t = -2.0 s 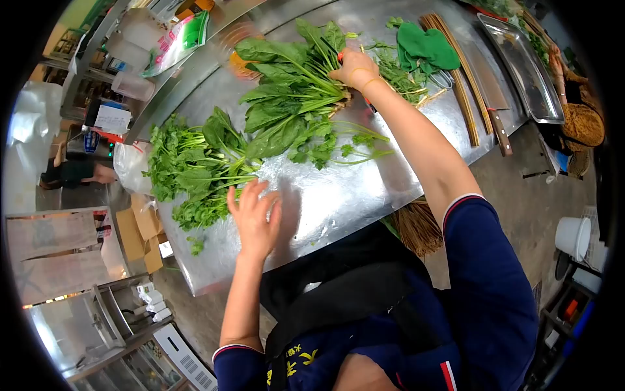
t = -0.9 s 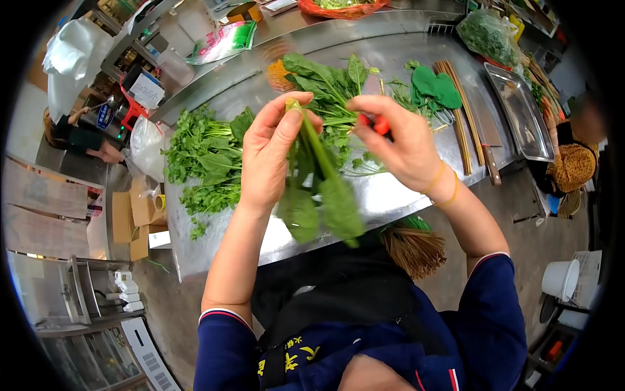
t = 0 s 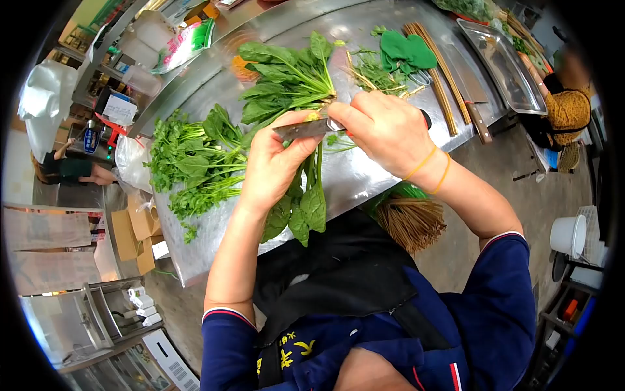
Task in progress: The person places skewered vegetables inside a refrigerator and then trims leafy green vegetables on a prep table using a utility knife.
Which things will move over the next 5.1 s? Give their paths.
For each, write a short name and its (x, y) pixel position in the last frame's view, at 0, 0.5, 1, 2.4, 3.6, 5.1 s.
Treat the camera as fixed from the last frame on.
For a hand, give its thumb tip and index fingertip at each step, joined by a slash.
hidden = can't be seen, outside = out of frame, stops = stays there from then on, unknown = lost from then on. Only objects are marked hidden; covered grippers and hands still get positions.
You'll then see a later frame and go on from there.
red and black utility knife: (340, 123) (378, 101) (329, 144) (330, 137) (310, 198) (283, 209)
large spinach plant: (303, 191) (317, 179) (299, 194) (274, 161) (252, 175) (229, 203)
left hand: (320, 138)/(321, 120) (307, 135)/(321, 115) (308, 149)/(306, 123) (308, 138)/(302, 116) (268, 232)/(261, 225) (262, 219)/(263, 219)
right hand: (346, 125)/(339, 113) (368, 111)/(367, 92) (339, 144)/(325, 129) (338, 141)/(327, 124) (299, 207)/(299, 195) (271, 222)/(272, 206)

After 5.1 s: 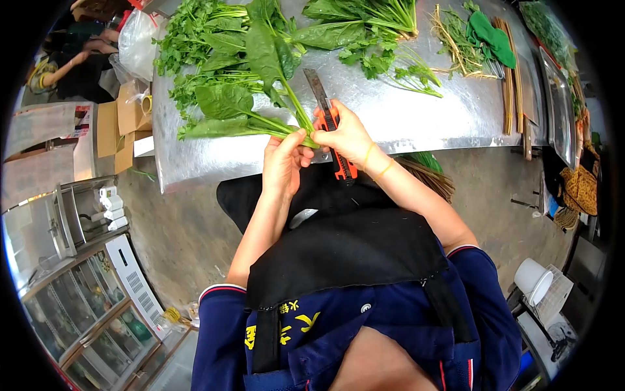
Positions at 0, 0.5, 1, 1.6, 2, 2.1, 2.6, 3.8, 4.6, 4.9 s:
red and black utility knife: (330, 125) (318, 118) (315, 112) (343, 138) (342, 141) (348, 146) (308, 140) (301, 156) (295, 142) (291, 143)
large spinach plant: (262, 98) (252, 103) (251, 105) (253, 109) (255, 110) (255, 110) (245, 151) (236, 148) (231, 134) (229, 135)
left hand: (301, 128)/(300, 129) (289, 137)/(292, 143) (306, 139)/(301, 125) (307, 137)/(302, 125) (308, 138)/(302, 126) (307, 138)/(301, 125) (287, 168)/(277, 163) (267, 165)/(271, 163) (265, 158)/(267, 151) (263, 158)/(265, 150)
right hand: (312, 136)/(316, 117) (300, 129)/(306, 116) (308, 123)/(315, 97) (349, 149)/(340, 131) (347, 149)/(335, 132) (356, 153)/(345, 137) (300, 153)/(304, 134) (282, 171)/(279, 145) (276, 156)/(277, 130) (271, 157)/(273, 133)

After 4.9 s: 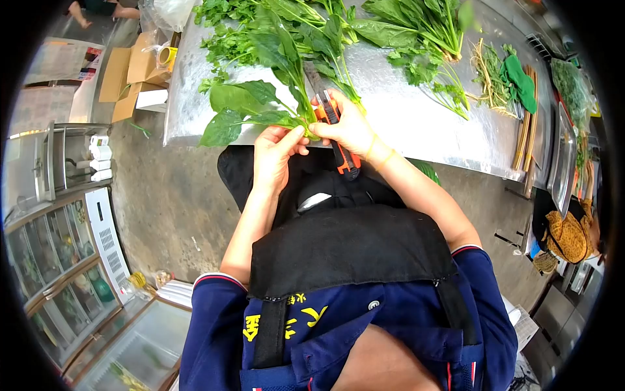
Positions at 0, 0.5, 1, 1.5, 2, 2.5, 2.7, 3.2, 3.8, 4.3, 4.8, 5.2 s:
red and black utility knife: (332, 120) (326, 123) (315, 108) (347, 134) (344, 137) (384, 151) (399, 137) (445, 144) (483, 65) (490, 52) (523, 99) (516, 109)
large spinach plant: (269, 96) (262, 94) (262, 99) (267, 97) (267, 98) (270, 95) (278, 88) (320, 63) (317, 5) (304, 7) stops
small spinach plant: hidden hidden hidden hidden hidden hidden hidden hidden (481, 24) (486, 14) (499, 39) (481, 36)
left hand: (299, 128)/(302, 121) (287, 119)/(291, 117) (301, 130)/(299, 118) (309, 126)/(307, 117) (309, 126)/(304, 119) (301, 130)/(312, 105) (309, 120)/(327, 106) (351, 79)/(368, 70) (333, 34)/(358, 12) (364, 67)/(380, 61) (495, 79)/(522, 74) (488, 74)/(508, 56)
right hand: (309, 129)/(314, 106) (300, 126)/(304, 106) (308, 119)/(314, 90) (350, 144)/(342, 124) (352, 148)/(338, 124) (384, 163)/(379, 141) (400, 150)/(399, 127) (442, 151)/(443, 133) (474, 66)/(475, 65) (478, 35)/(483, 43) (521, 59)/(509, 66) (521, 63)/(499, 70)

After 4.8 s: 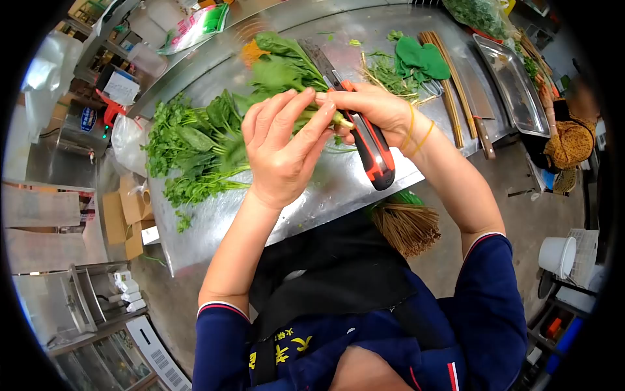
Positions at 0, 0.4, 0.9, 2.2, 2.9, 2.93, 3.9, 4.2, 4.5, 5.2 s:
red and black utility knife: (355, 122) (360, 136) (371, 103) (294, 203) (280, 222) (279, 223) (304, 179) (323, 159) (280, 219) (277, 209)
small spinach plant: (293, 98) (290, 104) (330, 156) (234, 194) (225, 229) (225, 229) (204, 219) (220, 207) (225, 208) (240, 216)
left hand: (320, 132)/(328, 109) (316, 130)/(313, 102) (348, 99)/(354, 88) (255, 247)/(247, 239) (257, 238)/(259, 222) (258, 239)/(259, 223) (233, 217)/(232, 204) (255, 222)/(249, 209) (257, 227)/(256, 218) (268, 235)/(262, 230)
right hand: (322, 93)/(323, 108) (327, 94)/(325, 115) (377, 108)/(373, 95) (282, 212)/(285, 205) (266, 237)/(268, 231) (266, 238)/(268, 232) (281, 182)/(282, 179) (296, 167)/(304, 163) (261, 231)/(266, 229) (270, 223)/(276, 213)

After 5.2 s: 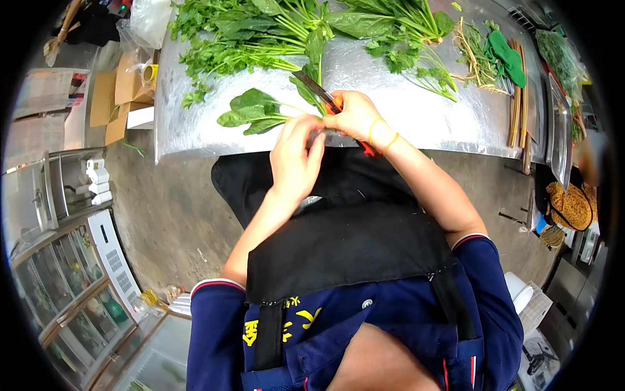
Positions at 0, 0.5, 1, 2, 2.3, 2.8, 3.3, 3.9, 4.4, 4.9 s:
red and black utility knife: (335, 109) (368, 125) (358, 136) (418, 142) (437, 148) (474, 137) (504, 130) (483, 26) outside outside
large spinach plant: (278, 18) (278, 18) (278, 18) (278, 18) (278, 18) outside (282, 7) outside hidden (292, 58)
small spinach plant: (288, 101) (296, 93) (296, 94) (295, 101) (300, 86) (291, 19) (294, 16) outside hidden (303, 60)
bunch of trimmed spinach: (291, 14) (291, 14) (291, 14) (291, 14) (291, 14) (291, 14) outside outside hidden (339, 37)
left hand: (320, 135)/(315, 125) (327, 127)/(323, 117) (328, 127)/(323, 117) (323, 134)/(332, 115) (327, 118)/(343, 106) (308, 37)/(325, 9) (310, 42)/(332, 8) outside unknown
right hand: (322, 122)/(330, 114) (365, 131)/(364, 118) (367, 148)/(359, 130) (416, 150)/(412, 133) (438, 155)/(437, 138) (474, 140)/(473, 123) (502, 129)/(504, 118) (491, 16)/(489, 16) (511, 56)/(516, 52) (534, 125)/(535, 123)

